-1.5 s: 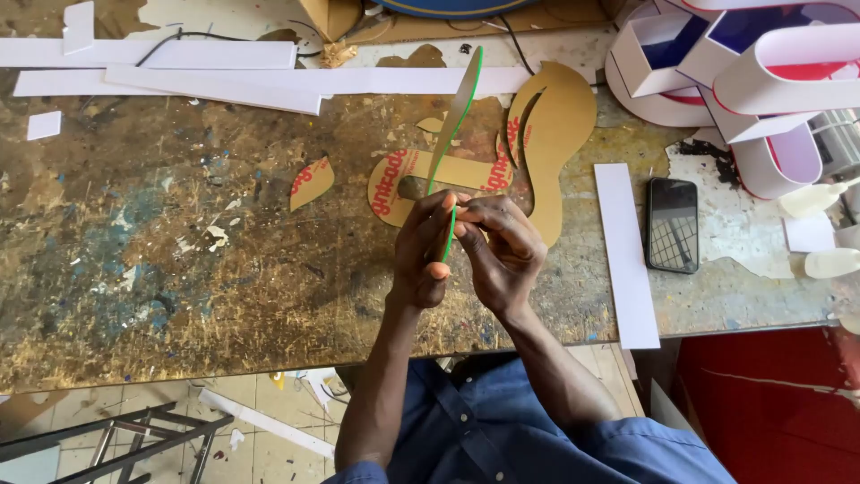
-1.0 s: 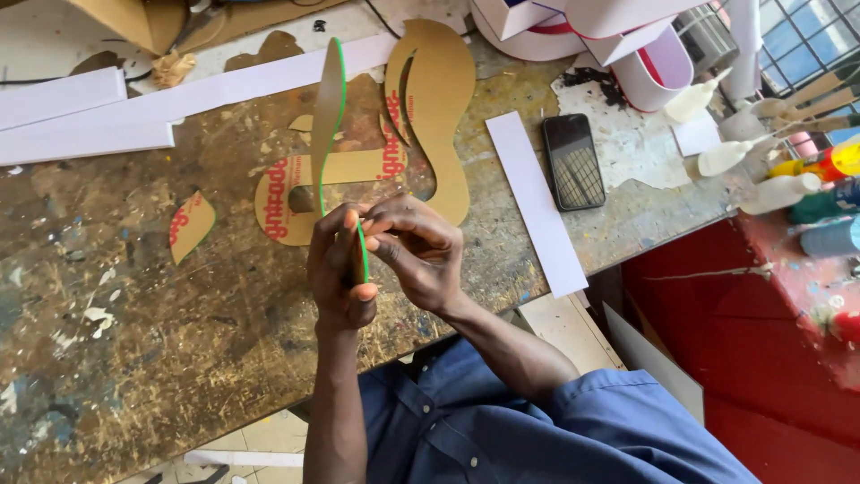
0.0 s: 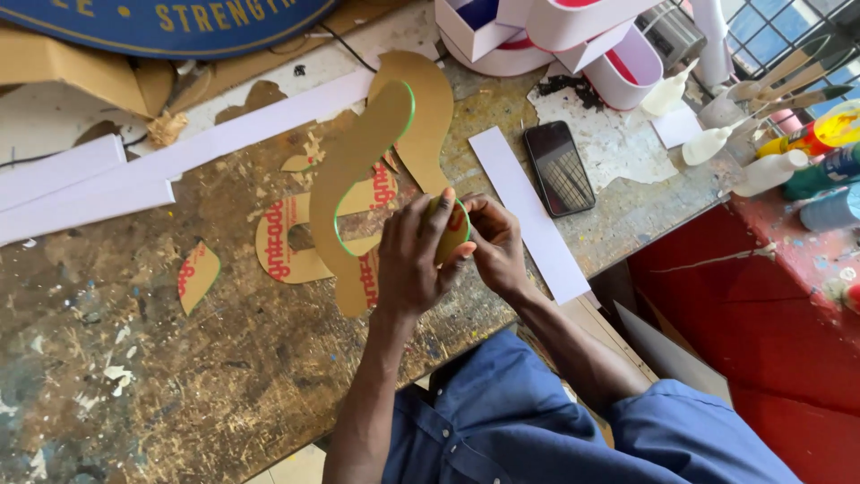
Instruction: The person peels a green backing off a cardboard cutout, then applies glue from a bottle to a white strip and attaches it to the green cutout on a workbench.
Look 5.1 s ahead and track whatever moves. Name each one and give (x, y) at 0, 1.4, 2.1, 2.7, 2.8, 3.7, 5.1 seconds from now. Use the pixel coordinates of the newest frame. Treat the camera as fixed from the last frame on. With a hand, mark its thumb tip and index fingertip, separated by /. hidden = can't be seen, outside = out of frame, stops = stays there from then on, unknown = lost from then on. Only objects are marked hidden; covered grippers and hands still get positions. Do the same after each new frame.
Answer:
green U-shaped letter cutout: (363, 215) (330, 257) (382, 239) (368, 243) (370, 238) (377, 236) (365, 263)
left hand: (474, 249)/(451, 189) (389, 349)/(369, 270) (399, 365)/(397, 266) (376, 370)/(360, 293) (377, 365)/(359, 291) (398, 362)/(361, 271) (278, 355)/(300, 287)
right hand: (455, 222)/(456, 222) (379, 294)/(386, 291) (398, 290)/(403, 290) (387, 316)/(385, 309) (391, 310)/(391, 304) (396, 310)/(388, 301) (327, 279)/(327, 282)

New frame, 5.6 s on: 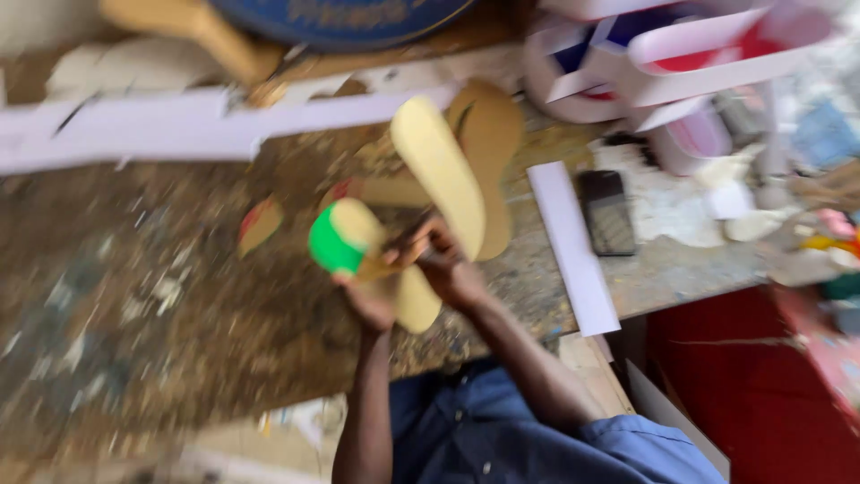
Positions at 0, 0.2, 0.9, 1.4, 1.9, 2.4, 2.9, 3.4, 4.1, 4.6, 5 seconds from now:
green U-shaped letter cutout: (410, 229) (404, 236) (379, 245) (284, 258) (380, 255) (391, 245) (406, 266) (380, 252) (352, 265) (358, 265) (353, 271)
brown backing paper: (394, 255) (388, 253) (412, 274) (243, 247) (348, 222) (384, 252) (480, 205) (402, 279) (388, 232) (329, 226) (353, 223)
left hand: (329, 276)/(387, 245) (330, 268)/(385, 228) (306, 245)/(346, 206) (179, 271)/(251, 232) (338, 252)/(368, 230) (340, 260)/(358, 246) (384, 279)/(395, 284) (352, 286)/(361, 274) (349, 283)/(361, 278) (354, 305)/(370, 308) (335, 315)/(372, 293)
right hand: (410, 245)/(407, 240) (438, 238)/(436, 241) (495, 254)/(497, 254) (479, 253)/(473, 242) (353, 248)/(350, 258) (398, 234)/(393, 239) (471, 177)/(484, 161) (386, 254)/(380, 231) (379, 204)/(384, 188) (320, 195)/(321, 199) (351, 176)/(360, 173)

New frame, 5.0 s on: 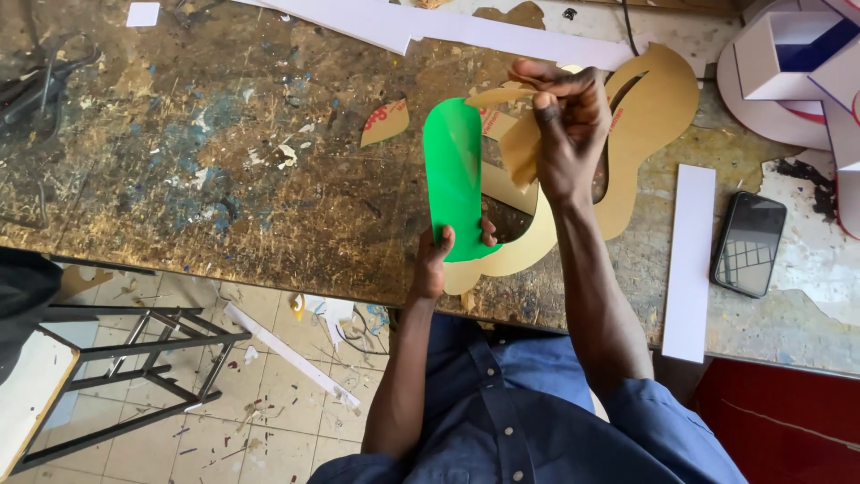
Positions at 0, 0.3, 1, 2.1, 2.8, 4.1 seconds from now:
green U-shaped letter cutout: (477, 195) (470, 199) (523, 175) (535, 167) (492, 172) (485, 191)
brown backing paper: (521, 141) (605, 182) (537, 275) (531, 258) (504, 256) (561, 243)
left hand: (448, 228)/(482, 223) (419, 210)/(477, 205) (496, 198)/(534, 188) (516, 193)/(541, 177) (472, 184)/(505, 178) (452, 198)/(489, 197)
right hand: (546, 91)/(552, 92) (634, 133)/(638, 128) (502, 256)/(507, 236) (514, 227)/(515, 222) (483, 233)/(482, 229) (578, 205)/(583, 202)

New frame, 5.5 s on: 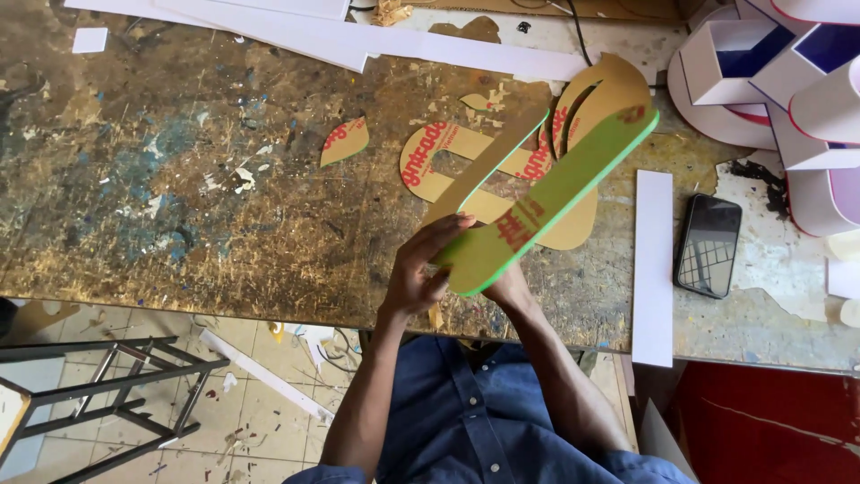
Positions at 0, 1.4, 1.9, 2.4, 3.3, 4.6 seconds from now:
green U-shaped letter cutout: (524, 202) (431, 168) (453, 138) (494, 151) (529, 153) (553, 153)
brown backing paper: hidden hidden (469, 216) (504, 225) (519, 226) (529, 230)
left hand: (454, 264)/(463, 220) (380, 157)/(426, 174) (399, 199)/(436, 174) (454, 248)/(478, 189) (469, 260)/(498, 197) (479, 260)/(523, 197)
right hand: (449, 257)/(443, 244) (447, 250)/(449, 241) (452, 210)/(447, 198) (481, 197)/(488, 183) (505, 198)/(510, 198) (522, 200)/(524, 200)

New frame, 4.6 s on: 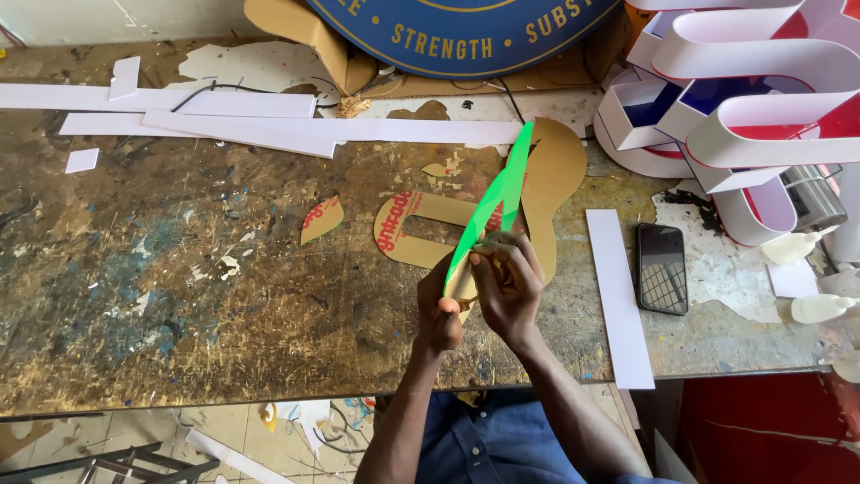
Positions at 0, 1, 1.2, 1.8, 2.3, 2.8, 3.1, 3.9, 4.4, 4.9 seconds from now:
green U-shaped letter cutout: (493, 208) (473, 200) (461, 199) (445, 190) (409, 185) (379, 184) (368, 197) (451, 228) (467, 228) (467, 228)
brown backing paper: (486, 276) (446, 282) (437, 291) (449, 297) (475, 307) (506, 302) (523, 300) (564, 297) (493, 308) (451, 296)
left hand: (444, 308)/(478, 247) (408, 287)/(449, 252) (393, 273)/(437, 241) (379, 247)/(434, 222) (340, 220)/(388, 192) (312, 222)/(351, 195) (290, 229)/(324, 201) (405, 250)/(411, 232) (431, 375)/(433, 329) (427, 281)/(446, 253)
right hand: (476, 251)/(477, 250) (443, 272)/(445, 277) (439, 284)/(440, 288) (472, 294)/(468, 299) (516, 303)/(516, 309) (570, 302)/(571, 300) (598, 303)/(608, 298) (577, 275)/(582, 276) (491, 293)/(502, 286) (444, 303)/(458, 262)

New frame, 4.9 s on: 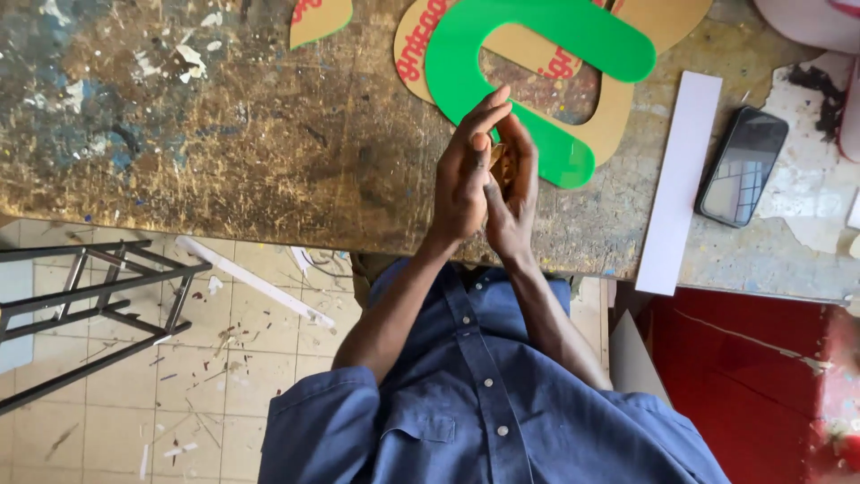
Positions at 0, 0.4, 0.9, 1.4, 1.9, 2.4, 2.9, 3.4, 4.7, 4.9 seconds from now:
green U-shaped letter cutout: (524, 74) (524, 74) (524, 74) (524, 74) (524, 74) (524, 74) (512, 80) (449, 108) (427, 85) (451, 84)
brown backing paper: (500, 164) (513, 181) (558, 156) (563, 148) (565, 144) (644, 178) hidden hidden hidden hidden
brown paper-covered cutout with loop and leaf shape: (585, 60) (585, 60) (585, 60) (585, 60) (585, 60) (585, 60) (585, 60) (585, 60) outside outside
left hand: (475, 139)/(506, 101) (482, 115)/(513, 77) (540, 149)/(554, 120) (597, 120)/(592, 68) (569, 137)/(573, 105) (542, 144)/(544, 117) (515, 168)/(512, 115) (486, 201)/(490, 137) (494, 168)/(473, 111) (509, 171)/(499, 116)
right hand: (488, 171)/(517, 117) (498, 189)/(490, 141) (567, 142)/(559, 117) (560, 146)/(551, 123) (579, 133)/(567, 119) (619, 194)/(615, 141) (556, 172)/(585, 114) (533, 181)/(544, 124) (727, 21)/outside (713, 23)/(704, 30)

